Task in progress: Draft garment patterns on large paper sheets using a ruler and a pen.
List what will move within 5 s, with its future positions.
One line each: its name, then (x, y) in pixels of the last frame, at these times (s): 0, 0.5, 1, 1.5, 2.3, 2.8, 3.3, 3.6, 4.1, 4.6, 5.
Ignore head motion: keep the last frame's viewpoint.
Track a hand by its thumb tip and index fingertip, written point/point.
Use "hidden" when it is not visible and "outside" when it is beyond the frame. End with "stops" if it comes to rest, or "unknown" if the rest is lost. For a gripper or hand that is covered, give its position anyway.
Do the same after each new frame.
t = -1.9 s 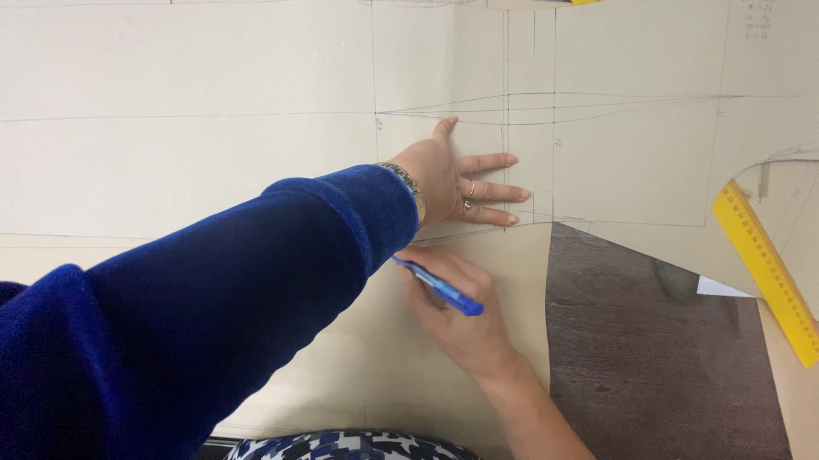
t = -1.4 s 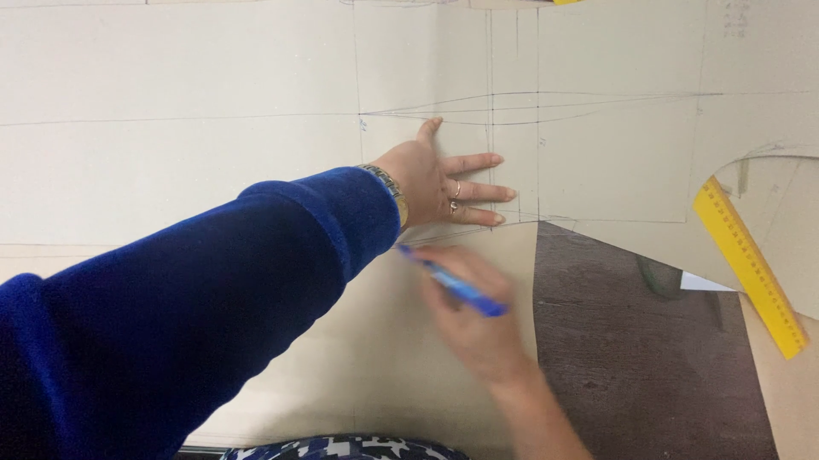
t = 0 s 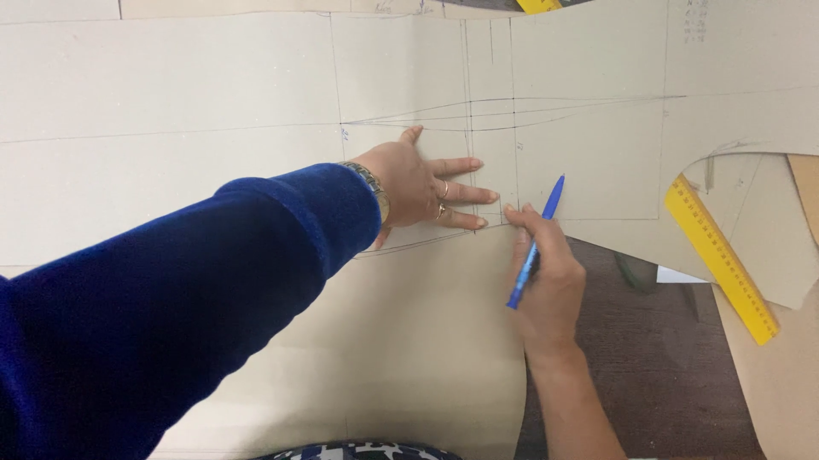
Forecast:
blue pen: (535, 245) (431, 287) (459, 275) (519, 266) (490, 271) (521, 264) (587, 252) (587, 251) (467, 286) (349, 362) (762, 237)
left hand: (362, 233)/(477, 228) (376, 246)/(482, 228) (376, 242)/(480, 226) (358, 234)/(475, 227) (359, 236)/(479, 226) (358, 236)/(477, 225) (361, 233)/(481, 224) (362, 236)/(482, 224) (376, 247)/(487, 223) (381, 229)/(488, 223) (342, 249)/(421, 201)
right hand: (521, 230)/(512, 213) (397, 275)/(391, 267) (429, 264)/(421, 258) (476, 252)/(471, 250) (465, 253)/(457, 251) (491, 246)/(484, 244) (553, 230)/(542, 231) (559, 230)/(550, 232) (466, 268)/(453, 266) (321, 328)/(315, 327) (727, 212)/(735, 202)

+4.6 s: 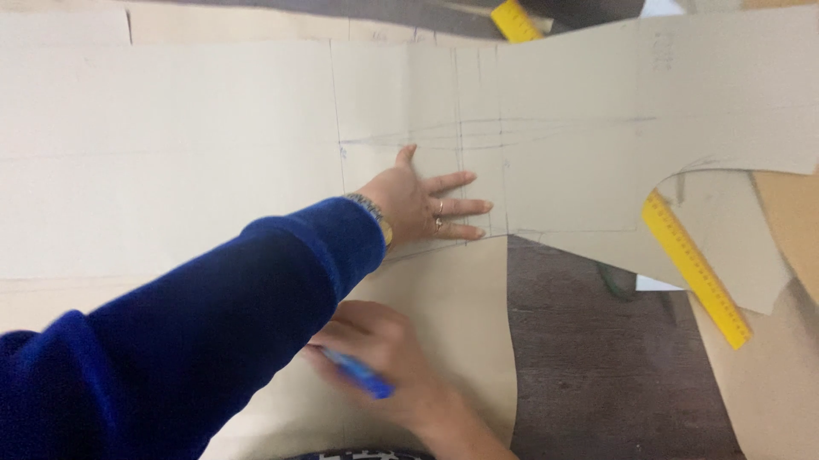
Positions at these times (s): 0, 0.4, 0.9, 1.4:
blue pen: (348, 368) (724, 246) (695, 194) (429, 230)
left hand: (376, 242)/(478, 236) (339, 262)/(415, 215) (337, 349)/(330, 301) (336, 342)/(333, 304)
right hand: (321, 336)/(316, 335) (693, 224)/(699, 215) (664, 165)/(686, 173) (421, 260)/(406, 211)

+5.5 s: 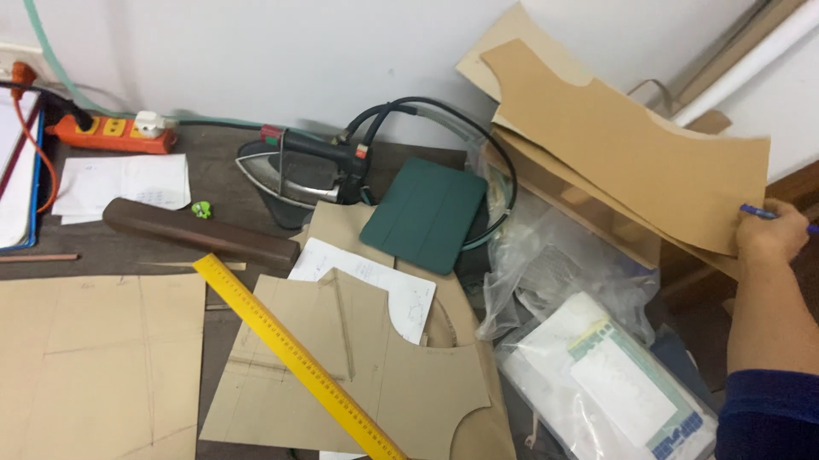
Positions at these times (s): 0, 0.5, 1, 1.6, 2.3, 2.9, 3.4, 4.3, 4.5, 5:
blue pen: (778, 218) (417, 345) (372, 379) outside outside outside (245, 436) (358, 400) (363, 417) outside
yellow ruler: (307, 368) (307, 368) (309, 341) outside outside outside outside outside outside outside
brown bodice pattern piece: (633, 151) (528, 126) hidden hidden hidden hidden hidden hidden hidden hidden
large kraft paper sheet: (83, 377) (83, 377) (83, 377) (83, 377) (83, 377) (83, 377) outside outside outside outside
right hand: (747, 209)/(762, 198) (400, 363)/(399, 342) (361, 416)/(346, 373) outside (87, 451)/(94, 433) outside/(71, 457) (213, 432)/(229, 420) (333, 384)/(333, 391) (337, 400)/(341, 400) outside

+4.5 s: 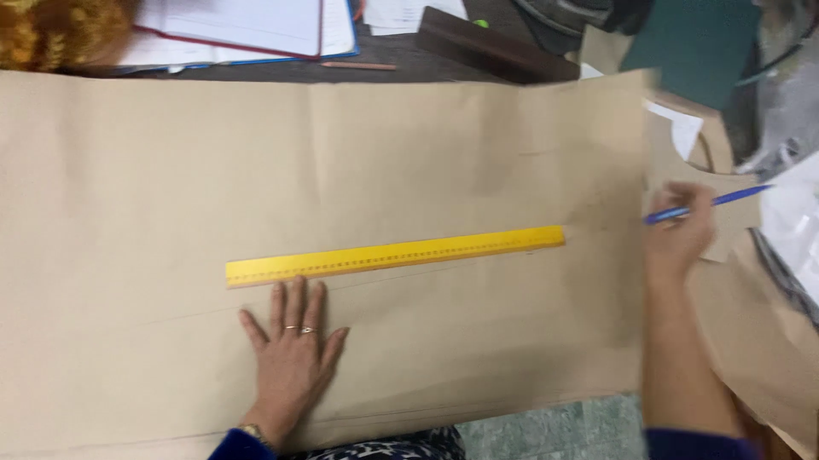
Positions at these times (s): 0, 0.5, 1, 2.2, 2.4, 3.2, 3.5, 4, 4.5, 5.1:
blue pen: (704, 204) (571, 259) (565, 259) (561, 258) (562, 258) (592, 265) (584, 264) (558, 264) stops
yellow ruler: (397, 254) (369, 255) (335, 265) (345, 265) (348, 264) (337, 267) (337, 267) (358, 266) (371, 265) (373, 264)
large kraft paper sheet: (307, 262) (329, 252) stops
left hand: (343, 333)/(318, 284) (258, 322)/(251, 272) (190, 324)/(181, 294) (191, 323)/(183, 296) stops
right hand: (664, 194)/(669, 194) (555, 254)/(548, 238) (547, 256)/(541, 239) (547, 254)/(536, 238) (549, 254)/(537, 238) (581, 255)/(574, 244) (574, 255)/(566, 244) (545, 259)/(534, 245) stops

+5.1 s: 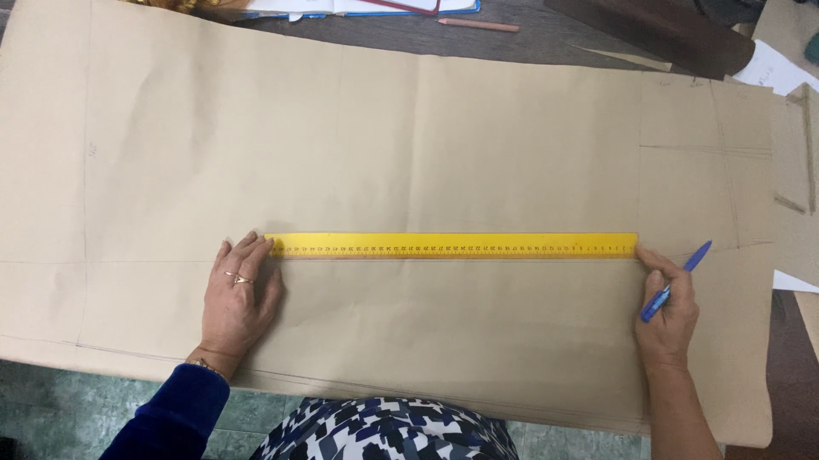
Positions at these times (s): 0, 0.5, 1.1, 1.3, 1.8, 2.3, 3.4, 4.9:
blue pen: (676, 281) (688, 283) (686, 281) (681, 283) (683, 283) (684, 283) (683, 284) (694, 288)
yellow ruler: (450, 245) (421, 245) (430, 244) (432, 245) (457, 244) (458, 247) (439, 246) (443, 245)
left hand: (274, 273)/(272, 244) (267, 269)/(273, 248) (266, 265)/(272, 246) (270, 271)/(276, 248) (272, 271)/(279, 245) (267, 273)/(279, 247) (308, 220)/(391, 241) (329, 216)/(407, 254)
right hand: (658, 273)/(648, 256) (674, 272)/(663, 255) (668, 272)/(659, 253) (666, 272)/(654, 256) (665, 273)/(655, 258) (667, 274)/(658, 259) (669, 272)/(655, 260) (687, 277)/(677, 263)

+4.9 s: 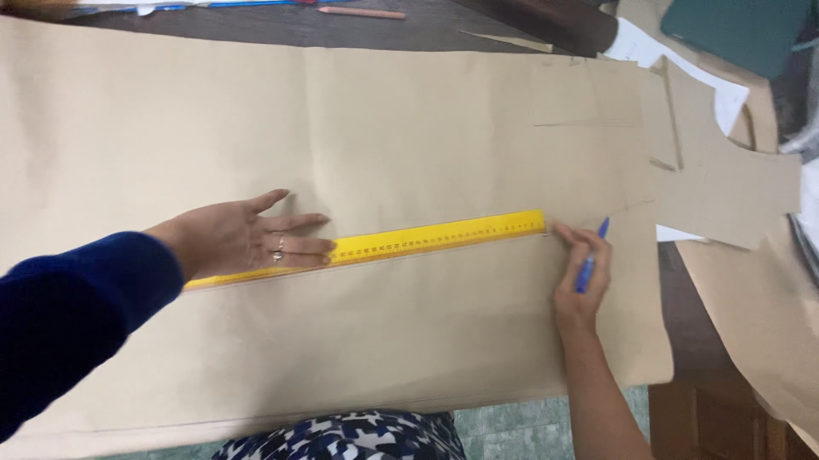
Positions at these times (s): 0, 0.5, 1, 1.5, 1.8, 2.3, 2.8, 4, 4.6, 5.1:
blue pen: (591, 256) (257, 319) (216, 337) (289, 311) (392, 293) (550, 262) (560, 246) (567, 271) (526, 271) (370, 345)
left hand: (224, 236)/(321, 264) (250, 244)/(331, 262) (247, 270)/(332, 262) (240, 253)/(328, 262) (238, 249)/(326, 265) (230, 241)/(324, 266) (263, 238)/(339, 264) (410, 232)/(459, 245) (410, 234)/(458, 244) (406, 227)/(441, 232)
right hand: (585, 247)/(576, 235) (244, 325)/(225, 315) (197, 330)/(180, 320) (279, 317)/(262, 301) (384, 293)/(365, 282) (536, 255)/(523, 246) (554, 246)/(538, 240) (559, 262)/(546, 258) (517, 264)/(510, 261) (356, 347)/(349, 345)

